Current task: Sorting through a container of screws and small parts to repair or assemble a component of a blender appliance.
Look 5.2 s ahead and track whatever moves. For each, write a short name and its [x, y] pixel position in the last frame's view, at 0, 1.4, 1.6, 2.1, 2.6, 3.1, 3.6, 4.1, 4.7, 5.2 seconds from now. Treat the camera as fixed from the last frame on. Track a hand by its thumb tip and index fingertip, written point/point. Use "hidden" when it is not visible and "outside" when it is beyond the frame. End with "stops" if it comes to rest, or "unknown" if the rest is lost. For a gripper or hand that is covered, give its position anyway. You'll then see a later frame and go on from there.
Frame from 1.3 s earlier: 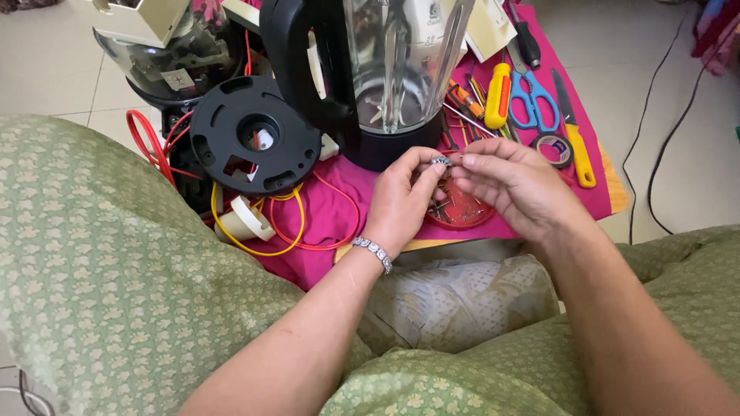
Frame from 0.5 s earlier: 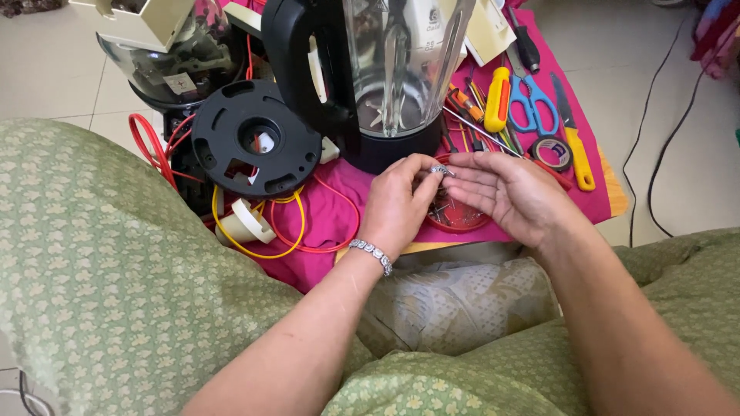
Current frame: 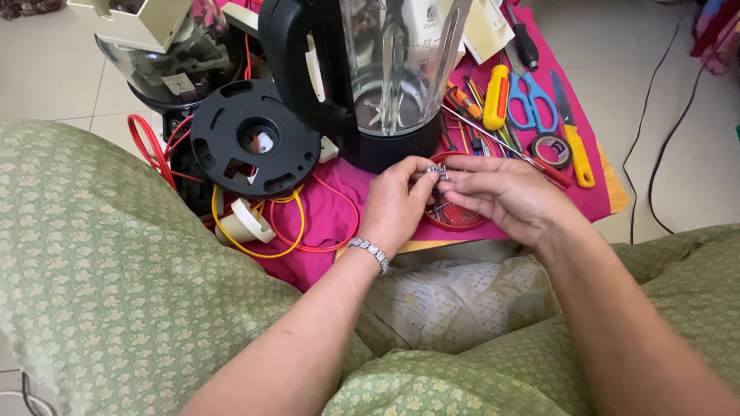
left hand: [431, 178]/[436, 175] [434, 178]/[443, 172] [434, 178]/[443, 172] [439, 186]/[443, 176] [440, 178]/[441, 170] [444, 185]/[447, 178] stops
right hand: [461, 185]/[451, 160] [473, 151]/[453, 164] [473, 149]/[452, 163] [463, 156]/[450, 165] [463, 167]/[463, 157] [490, 189]/[482, 182] [484, 195]/[477, 188] [505, 188]/[496, 181] [484, 208]/[486, 205] [461, 193]/[459, 172]

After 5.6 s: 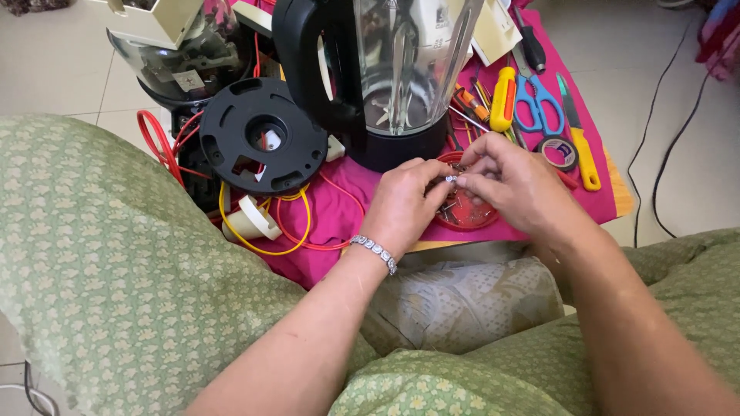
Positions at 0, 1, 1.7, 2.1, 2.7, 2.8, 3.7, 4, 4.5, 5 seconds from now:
left hand: [446, 187]/[451, 175] [446, 180]/[448, 174] [434, 184]/[434, 180] [434, 184]/[432, 179] [437, 194]/[432, 189] [436, 192]/[431, 189] [439, 182]/[444, 176] [454, 200]/[456, 193] [478, 206]/[475, 205] [480, 198]/[477, 192]
right hand: [465, 184]/[464, 165] [490, 204]/[491, 202] [468, 162]/[453, 171] [466, 163]/[452, 173] [445, 191]/[449, 183] [446, 190]/[448, 184] [483, 184]/[474, 176] [503, 200]/[499, 190] [529, 189]/[515, 178] [527, 184]/[514, 175]

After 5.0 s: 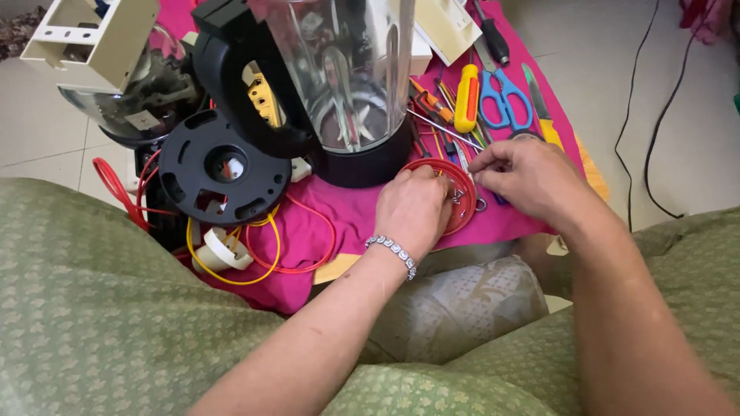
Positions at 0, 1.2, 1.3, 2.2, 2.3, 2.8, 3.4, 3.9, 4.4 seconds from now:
glass blender jar with black handle: [338, 86] [338, 86] [338, 86] [338, 86] [338, 86] [328, 76] [333, 88] [317, 73] [320, 72]
left hand: [445, 203]/[442, 197] [447, 207]/[441, 203] [446, 209]/[441, 203] [340, 211]/[343, 215] [339, 193]/[342, 212] [300, 107]/[246, 82] [216, 99]/[263, 80] [228, 98]/[275, 86] [225, 102]/[264, 76]
right hand: [487, 186]/[475, 177] [480, 187]/[470, 178] [480, 187]/[470, 178] [453, 185]/[447, 183] [448, 174]/[449, 173] [407, 152]/[427, 114] [331, 115]/[323, 126] [247, 113]/[298, 142] [277, 121]/[281, 120]

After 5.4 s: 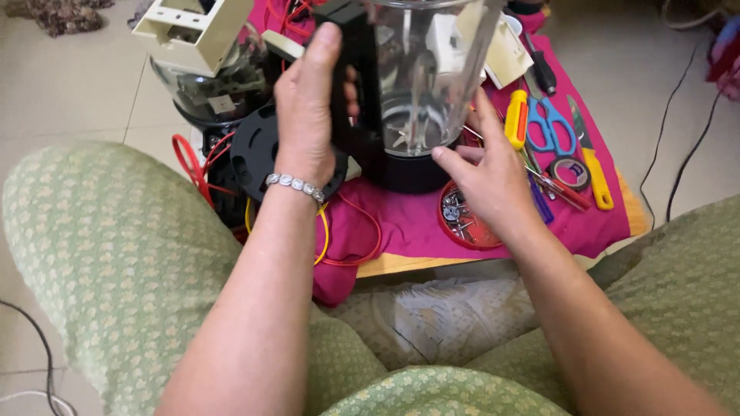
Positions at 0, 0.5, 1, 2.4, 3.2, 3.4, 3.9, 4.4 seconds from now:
glass blender jar with black handle: [410, 87] [414, 78] [415, 73] [376, 46] [435, 55] [429, 60] [419, 71] [422, 66]
left hand: [323, 37]/[347, 69] [307, 20]/[318, 41] [314, 6]/[334, 2] outside/[279, 30] [412, 36]/[381, 21] [422, 75]/[383, 46] [366, 80]/[376, 51] [417, 99]/[412, 110]
right hand: [441, 156]/[480, 86] [447, 170]/[467, 111] [443, 177]/[462, 121] [439, 179]/[439, 132] [487, 186]/[473, 140] [507, 165]/[491, 137] [522, 164]/[521, 148] [454, 151]/[488, 78]

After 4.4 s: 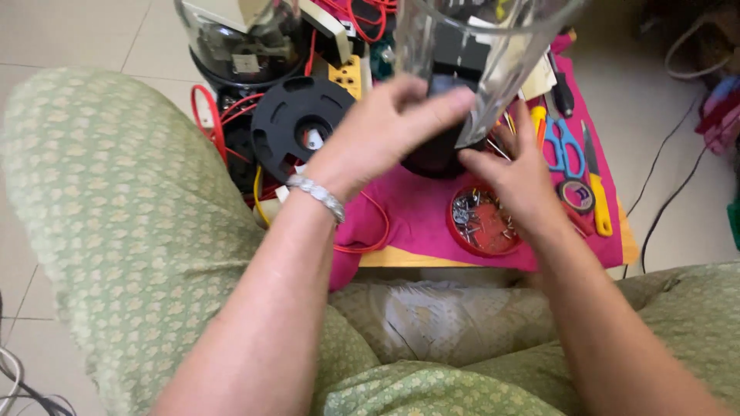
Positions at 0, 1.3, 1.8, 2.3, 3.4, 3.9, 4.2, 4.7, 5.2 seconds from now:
glass blender jar with black handle: [460, 72] [454, 58] [460, 63] [459, 63] [458, 63] [452, 74] [466, 77] [468, 88] [461, 83]
orange tester screwdriver: [506, 133] [506, 133] [506, 133] hidden hidden [539, 180] [519, 209] [521, 209] [518, 162]
left hand: [459, 104]/[441, 114] [496, 142]/[483, 119] [514, 135]/[497, 114] [522, 129]/[503, 114] [510, 154]/[489, 139] [493, 133]/[499, 128] [506, 103]/[523, 117] [480, 88]/[530, 114] [482, 83]/[530, 130]
right hand: [471, 161]/[514, 93] [477, 166]/[490, 173] [495, 160]/[500, 168] [513, 150]/[516, 147] [527, 148]/[535, 159] [512, 202]/[509, 179] [512, 227]/[487, 198] [535, 198]/[483, 167] [530, 189]/[483, 180]

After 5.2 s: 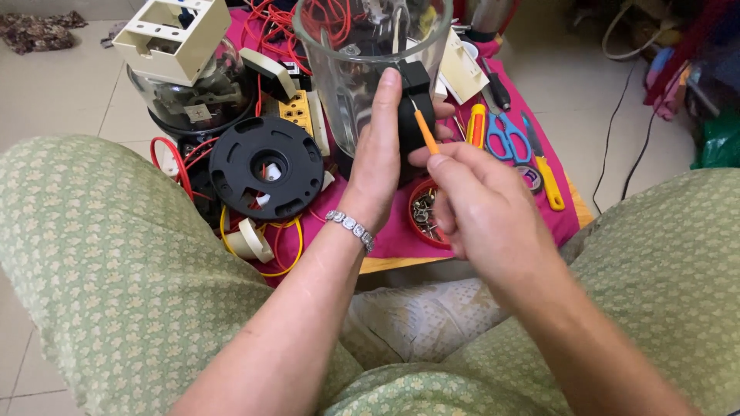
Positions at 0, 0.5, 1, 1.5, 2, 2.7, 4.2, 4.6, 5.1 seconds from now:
orange tester screwdriver: [429, 139] [487, 161] [461, 182] stops
long red-handled screwdriver: [482, 172] [482, 172] [482, 172] [482, 172] [480, 178] [475, 170] [466, 161] stops
left hand: [384, 79]/[448, 114] [415, 87]/[441, 106] [414, 98]/[436, 114] [413, 99]/[437, 121] [414, 99]/[439, 121] [417, 100]/[441, 120] [415, 100]/[440, 122] [404, 103]/[441, 125] [404, 105]/[442, 126]
right hand: [445, 160]/[412, 161] [495, 175]/[493, 166] [492, 165]/[494, 167] [492, 154]/[509, 160] [491, 193]/[492, 184] [489, 169]/[485, 169] [480, 187]/[489, 186] stops

